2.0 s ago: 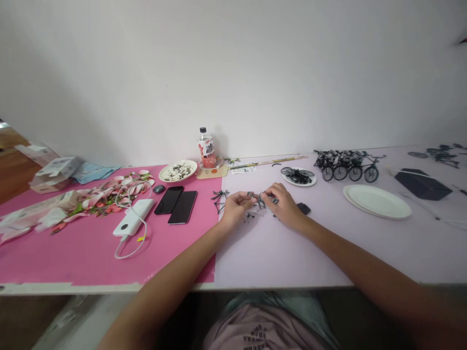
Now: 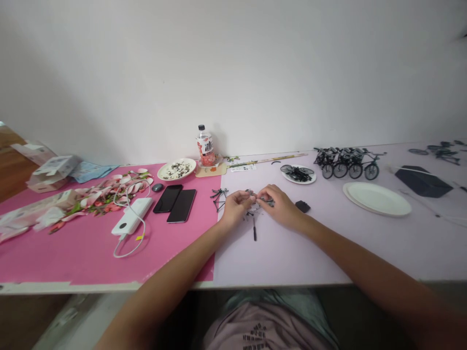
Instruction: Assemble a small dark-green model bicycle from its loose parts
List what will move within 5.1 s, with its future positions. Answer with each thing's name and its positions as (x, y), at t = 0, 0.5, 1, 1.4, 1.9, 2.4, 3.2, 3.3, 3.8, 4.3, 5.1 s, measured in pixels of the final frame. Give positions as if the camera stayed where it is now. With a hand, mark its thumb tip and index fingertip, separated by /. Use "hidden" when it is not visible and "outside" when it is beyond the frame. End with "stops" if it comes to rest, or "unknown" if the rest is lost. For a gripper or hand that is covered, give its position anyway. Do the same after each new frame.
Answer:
dark-green model bicycle frame: (220, 197) (220, 197) (223, 196) (221, 193) (240, 191) (246, 197) (247, 197) (247, 197) (250, 198) (250, 200) (248, 197)
left hand: (259, 197)/(250, 196) (260, 196)/(261, 200) (223, 192)/(225, 187) (218, 187)/(217, 186) (234, 187)/(234, 184) (246, 199)/(249, 196) (245, 198)/(252, 193) (246, 198)/(251, 193) (248, 201)/(253, 195) (250, 208)/(254, 205) (251, 196)/(244, 207)
right hand: (259, 200)/(259, 201) (253, 206)/(253, 190) (255, 204)/(255, 190) (255, 203)/(255, 190) (255, 203)/(257, 187) (255, 202)/(254, 187) (255, 204)/(254, 188) (255, 204)/(253, 189) (254, 205)/(252, 191) (255, 205)/(248, 194) (251, 208)/(251, 188)

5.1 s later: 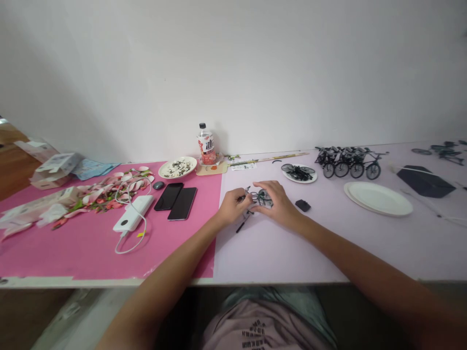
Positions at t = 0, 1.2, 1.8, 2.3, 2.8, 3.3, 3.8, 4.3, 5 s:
left hand: (251, 195)/(245, 206) (240, 187)/(252, 208) (242, 188)/(254, 210) (251, 201)/(255, 209) (251, 202)/(255, 211) (251, 201)/(256, 209) (250, 203)/(256, 210) (251, 201)/(257, 209) (254, 199)/(258, 209)
right hand: (251, 206)/(251, 186) (259, 209)/(250, 188) (254, 211)/(249, 192) (254, 210)/(248, 192) (253, 211)/(248, 192) (254, 211)/(249, 192) (254, 212)/(249, 193) (252, 211)/(249, 199) (252, 211)/(252, 205)

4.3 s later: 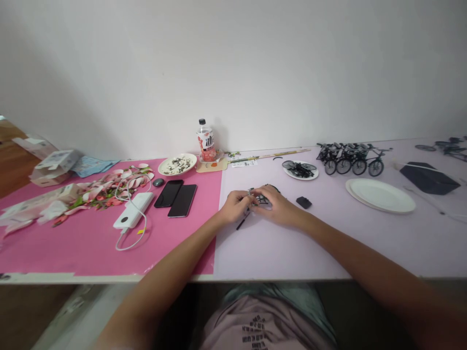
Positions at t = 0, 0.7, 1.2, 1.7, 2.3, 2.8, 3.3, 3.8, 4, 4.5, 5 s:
dark-green model bicycle frame: (252, 195) (251, 195) (252, 196) (252, 196) (252, 196) (252, 196) (252, 196) (246, 192) (246, 192) (251, 185) (252, 185)
small dark-green rear fork piece: (258, 198) hidden hidden hidden hidden hidden hidden (260, 191) (260, 192) (267, 185) hidden
left hand: (252, 198)/(257, 206) (254, 196)/(258, 206) (255, 197)/(258, 208) (256, 197)/(258, 208) (257, 199)/(258, 209) (256, 199)/(258, 209) (258, 197)/(259, 203) (238, 180)/(249, 190) (237, 179)/(248, 189) (242, 187)/(244, 185) (261, 199)/(259, 189)
right hand: (252, 208)/(250, 196) (253, 208)/(252, 202) (253, 208)/(252, 204) (253, 209)/(253, 204) (253, 209)/(253, 204) (254, 208)/(249, 190) (255, 207)/(250, 192) (259, 195)/(253, 188) (257, 197)/(253, 193) (261, 188)/(262, 187) (255, 201)/(251, 194)

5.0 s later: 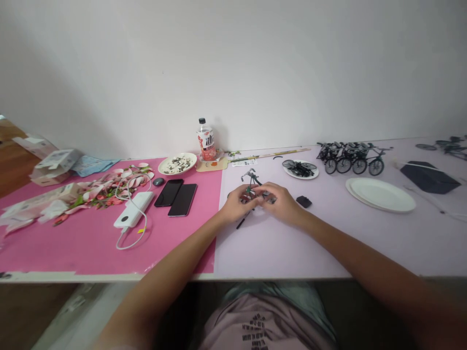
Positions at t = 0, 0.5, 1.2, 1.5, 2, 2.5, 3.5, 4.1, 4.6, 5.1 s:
left hand: (261, 198)/(259, 188) (247, 183)/(249, 185) (246, 183)/(248, 187) (246, 184)/(249, 188) (249, 186)/(251, 191) (250, 187)/(252, 192) (254, 191)/(254, 196) (251, 188)/(252, 193) (256, 194)/(259, 195) (262, 197)/(255, 201)
right hand: (255, 200)/(251, 194) (257, 201)/(252, 198) (253, 210)/(248, 202) (255, 205)/(251, 201) (255, 209)/(250, 203) (255, 209)/(254, 208) (255, 208)/(254, 207) (260, 195)/(261, 194) (259, 198)/(261, 196) (256, 203)/(264, 203)

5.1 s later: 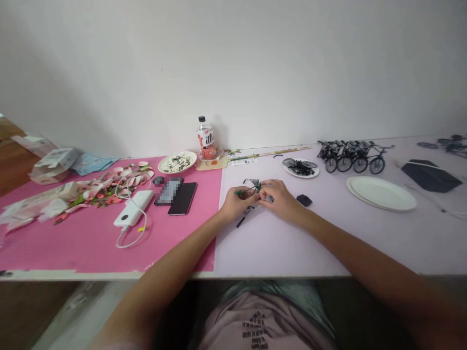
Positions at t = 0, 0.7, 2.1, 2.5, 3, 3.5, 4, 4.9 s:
dark-green model bicycle frame: (250, 189) (240, 181) (243, 182) (243, 181) (246, 182) (247, 182) (246, 182) (235, 179)
black spoked model wheel: hidden (267, 188) (268, 181) (267, 179) (262, 184) (262, 184) (262, 185) (247, 177)
left hand: (262, 195)/(255, 200) (252, 184)/(244, 187) (256, 186)/(247, 189) (253, 186)/(248, 188) (258, 187)/(253, 192) (258, 188)/(255, 192) (256, 187)/(254, 193) (245, 180)/(244, 185)
right hand: (256, 202)/(264, 202) (265, 193)/(263, 185) (272, 183)/(263, 177) (271, 177)/(267, 175) (263, 182)/(263, 181) (264, 182)/(262, 182) (262, 184)/(260, 184) (260, 191)/(260, 195)

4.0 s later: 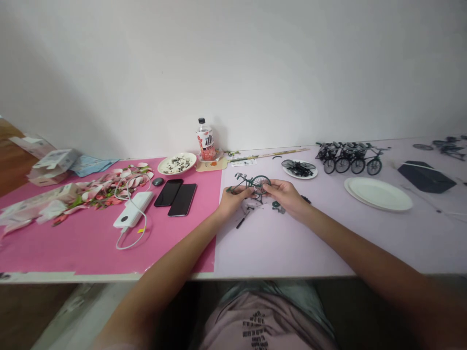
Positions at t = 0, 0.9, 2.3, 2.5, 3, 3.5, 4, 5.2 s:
dark-green model bicycle frame: (246, 183) (235, 180) (237, 181) (238, 181) (238, 181) (240, 181) (239, 181) (246, 185)
small dark-green rear fork piece: (255, 186) (243, 179) (246, 180) (246, 180) (246, 180) (248, 181) (248, 181) hidden
black spoked model wheel: (261, 186) (247, 178) (250, 180) (250, 180) (250, 180) (251, 181) (252, 180) (259, 185)
left hand: (256, 188)/(254, 194) (245, 181)/(244, 187) (248, 183)/(245, 190) (248, 183)/(245, 190) (248, 183)/(245, 191) (250, 184)/(239, 195) (250, 183)/(246, 190) (258, 189)/(255, 195)
right hand: (262, 185)/(260, 185) (259, 192)/(260, 196) (260, 192)/(262, 183) (258, 196)/(259, 185) (254, 209)/(252, 196) (258, 206)/(245, 196) (255, 203)/(255, 193) (257, 196)/(256, 191)

